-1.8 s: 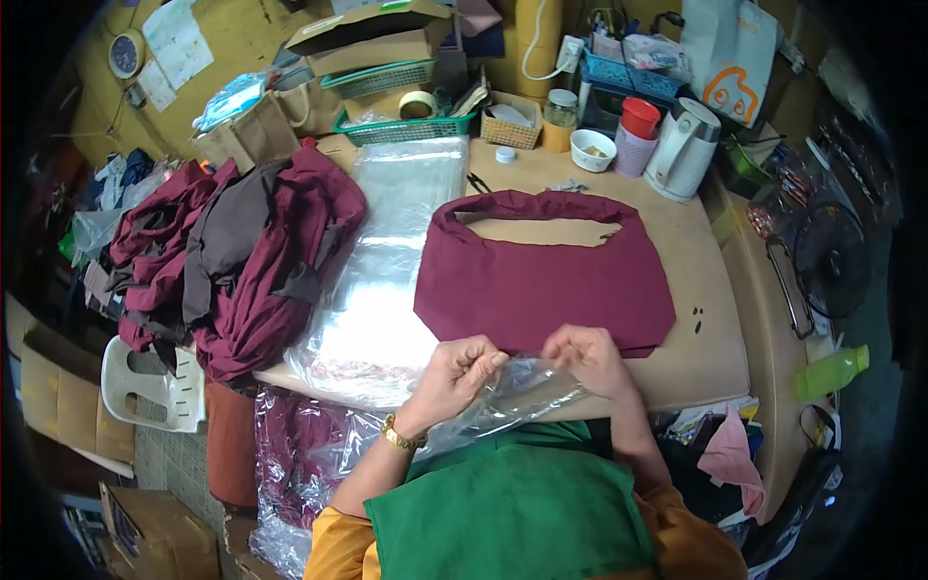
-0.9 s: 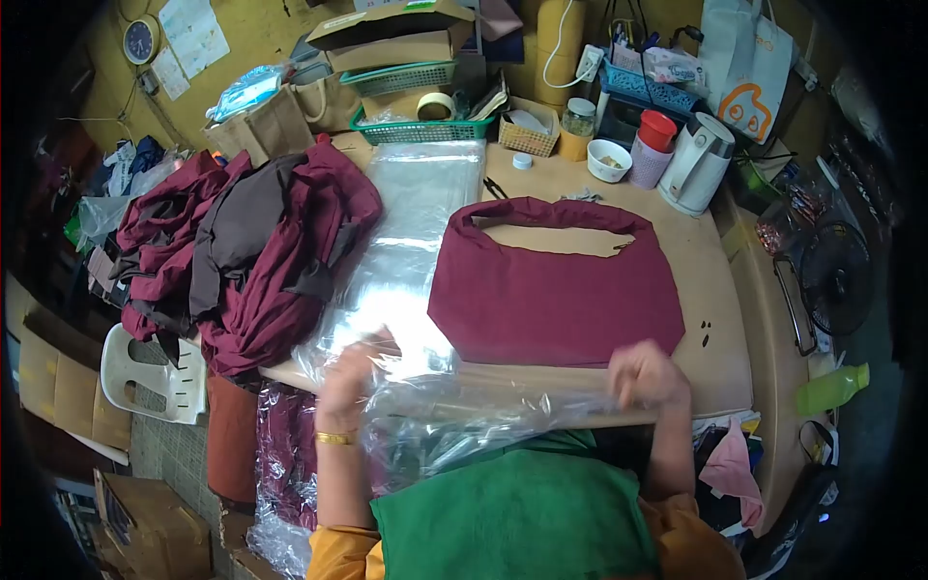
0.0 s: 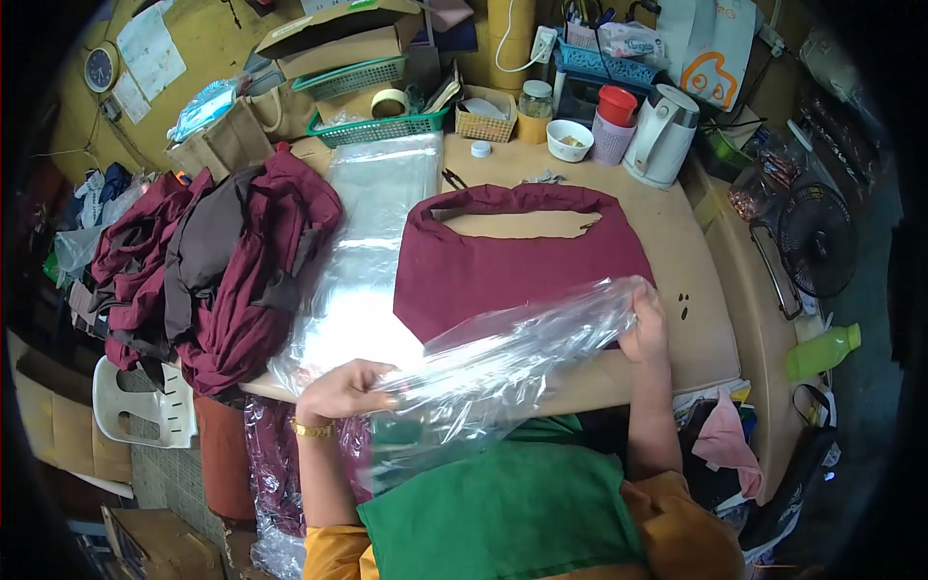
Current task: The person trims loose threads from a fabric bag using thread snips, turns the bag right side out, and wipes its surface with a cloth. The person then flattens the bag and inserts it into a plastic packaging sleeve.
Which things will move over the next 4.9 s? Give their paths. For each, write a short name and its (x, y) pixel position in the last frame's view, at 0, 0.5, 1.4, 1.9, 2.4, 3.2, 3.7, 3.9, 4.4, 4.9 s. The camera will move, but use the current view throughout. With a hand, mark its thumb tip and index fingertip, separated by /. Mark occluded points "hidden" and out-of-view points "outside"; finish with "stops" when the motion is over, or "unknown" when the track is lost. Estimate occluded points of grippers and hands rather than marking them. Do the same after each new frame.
maroon fabric bag: (523, 275) (523, 275) (523, 275) (523, 275) (523, 275) (524, 298) (533, 336) (523, 352) (609, 241) (601, 295)
clear plastic sleeve: (493, 374) (433, 370) (402, 373) (459, 355) (327, 292) (392, 273) (399, 298) (372, 302) (406, 283) (510, 303)
left hand: (391, 400)/(398, 379) (298, 313)/(318, 322) (261, 342)/(275, 351) (340, 393)/(353, 353) (377, 301)/(346, 251) (525, 325)/(487, 270) (399, 385)/(352, 327) (287, 337)/(264, 307) (476, 325)/(511, 285) (511, 363)/(513, 327)
right hand: (637, 277)/(625, 301) (563, 378)/(572, 388) (570, 323)/(553, 341) (631, 263)/(627, 313) (513, 331)/(512, 285) (642, 334)/(627, 310) (513, 296)/(501, 277) (512, 314)/(501, 298) (662, 238)/(654, 221) (648, 295)/(648, 272)

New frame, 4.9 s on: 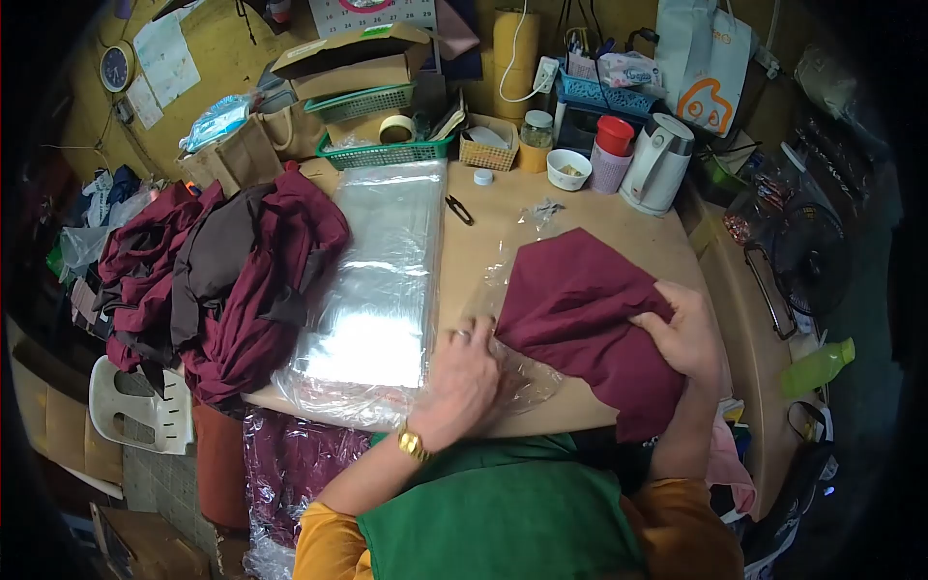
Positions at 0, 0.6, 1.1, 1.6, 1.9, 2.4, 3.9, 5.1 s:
maroon fabric bag: (594, 319) (593, 323) (528, 307) (619, 273) (588, 310) (583, 313) (582, 331) (560, 328)
clear plastic sleeve: (508, 326) (513, 308) (537, 286) (589, 277) (583, 312) (577, 319) (575, 336) (560, 335)
left hand: (507, 383)/(510, 348) (454, 327)/(461, 287) (518, 371)/(528, 341) (531, 402)/(537, 364) (540, 459)/(590, 435) (534, 398)/(530, 394) (477, 337)/(459, 313) (462, 354)/(433, 329)
right hand: (638, 318)/(638, 296) (626, 342)/(636, 326) (550, 263)/(550, 235) (560, 268)/(565, 260) (500, 330)/(500, 295) (520, 328)/(520, 282) (489, 363)/(472, 321) (491, 339)/(476, 300)

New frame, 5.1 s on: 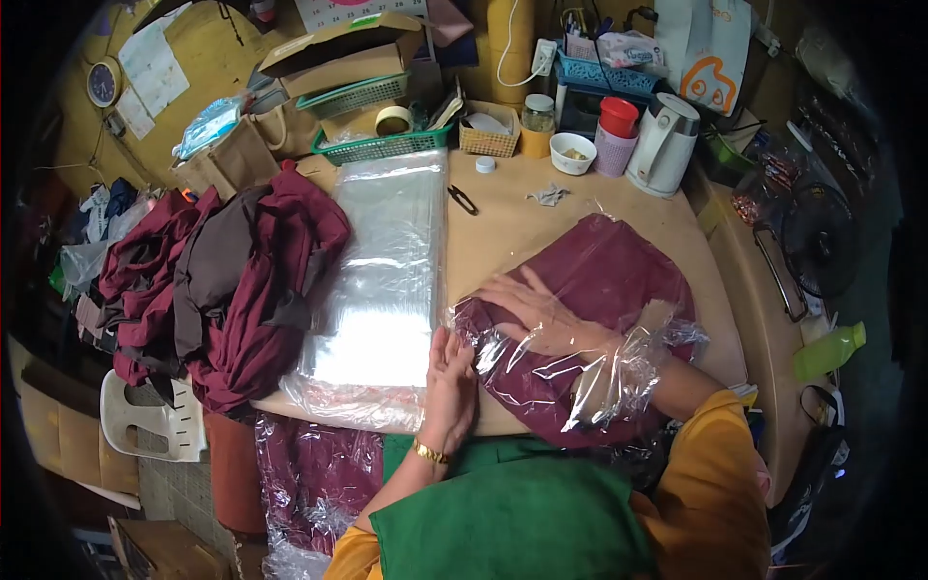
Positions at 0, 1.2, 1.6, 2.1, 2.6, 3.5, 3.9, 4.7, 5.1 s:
maroon fabric bag: (573, 319) (551, 323) (539, 327) (497, 337) (452, 262) (431, 323) (431, 323) (442, 334) (448, 339)
clear plastic sleeve: (573, 326) (560, 332) (559, 334) (526, 337) (515, 255) (508, 307) (507, 325) (524, 350) (495, 337)
left hand: (473, 351)/(441, 326) (465, 379)/(419, 344) (444, 336)/(412, 289) (390, 382)/(386, 374) (300, 289)/(314, 301) (409, 300)/(381, 263) (411, 299)/(384, 265) (665, 391)/(699, 355) (470, 343)/(449, 286)
right hand: (502, 333)/(484, 294) (459, 354)/(448, 329) (527, 277)/(533, 240) (642, 385)/(605, 371) (684, 172)/(680, 178) (640, 186)/(636, 185) (655, 358)/(641, 339) (456, 311)/(451, 288) (438, 298)/(425, 269)

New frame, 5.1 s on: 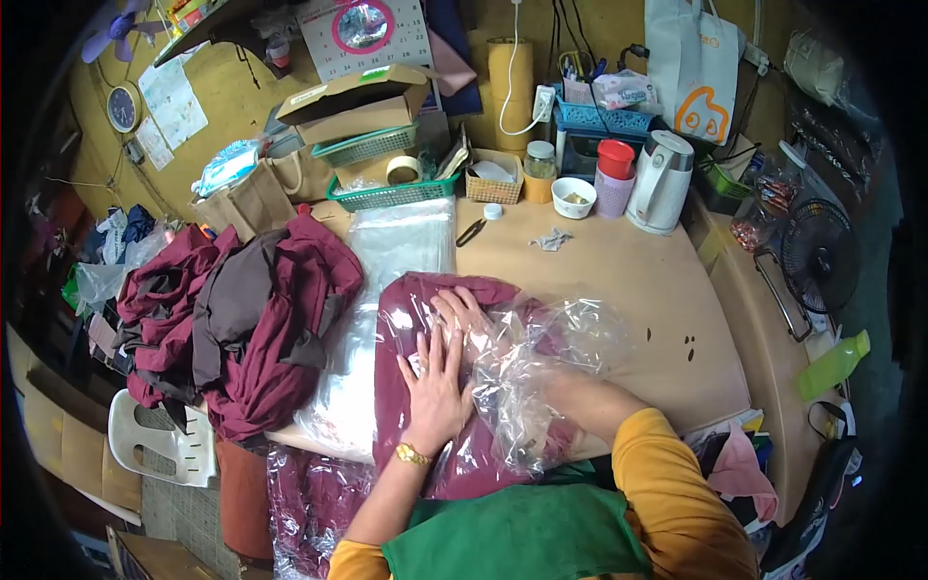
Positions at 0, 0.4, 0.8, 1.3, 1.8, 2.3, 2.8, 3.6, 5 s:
maroon fabric bag: (457, 380) (448, 376) (453, 383) (434, 367) (430, 362) (449, 347) (430, 368) stops
clear plastic sleeve: (500, 377) (483, 372) (487, 379) (458, 370) (458, 366) (484, 342) (510, 361) (505, 351) (477, 352)
left hand: (475, 383)/(456, 330) (521, 403)/(534, 361) (378, 357)/(368, 340) (498, 455)/(515, 422) (365, 361)/(348, 349) (375, 335)/(369, 336) (345, 381)/(314, 360) (429, 368)/(401, 332) (355, 303)/(347, 299)
right hand: (447, 341)/(434, 313) (421, 340)/(419, 300) (458, 377)/(435, 345) (467, 415)/(425, 399) (512, 391)/(498, 354) (579, 267)/(567, 258) (703, 336)/(705, 332) (603, 244)/(599, 241) (660, 297)/(655, 293)

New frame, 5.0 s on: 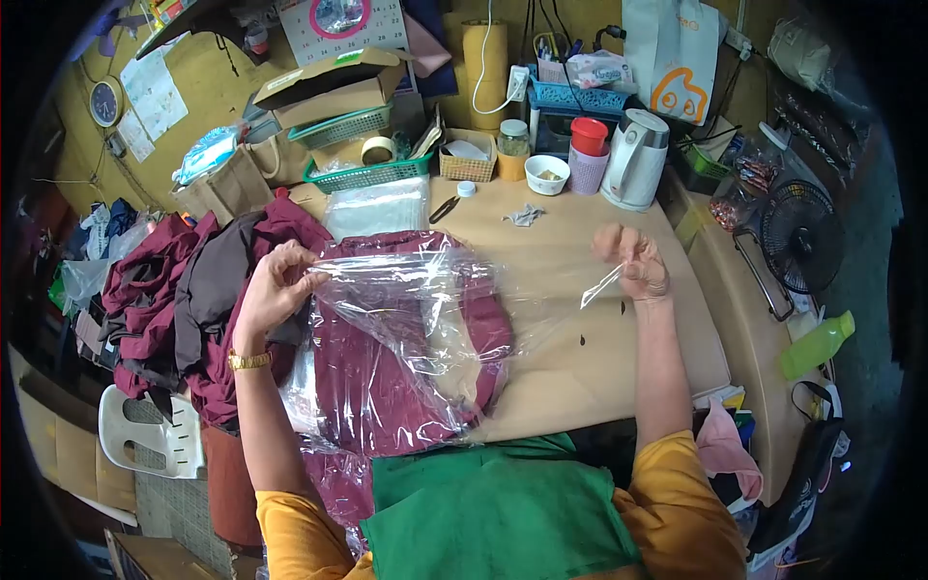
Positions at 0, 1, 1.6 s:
clear plastic sleeve: (442, 319) (435, 315) (425, 338)
left hand: (325, 275)/(318, 272) (270, 212)/(278, 215) (473, 327)/(438, 254)
right hand: (625, 263)/(622, 260) (655, 231)/(644, 229) (500, 286)/(502, 290)

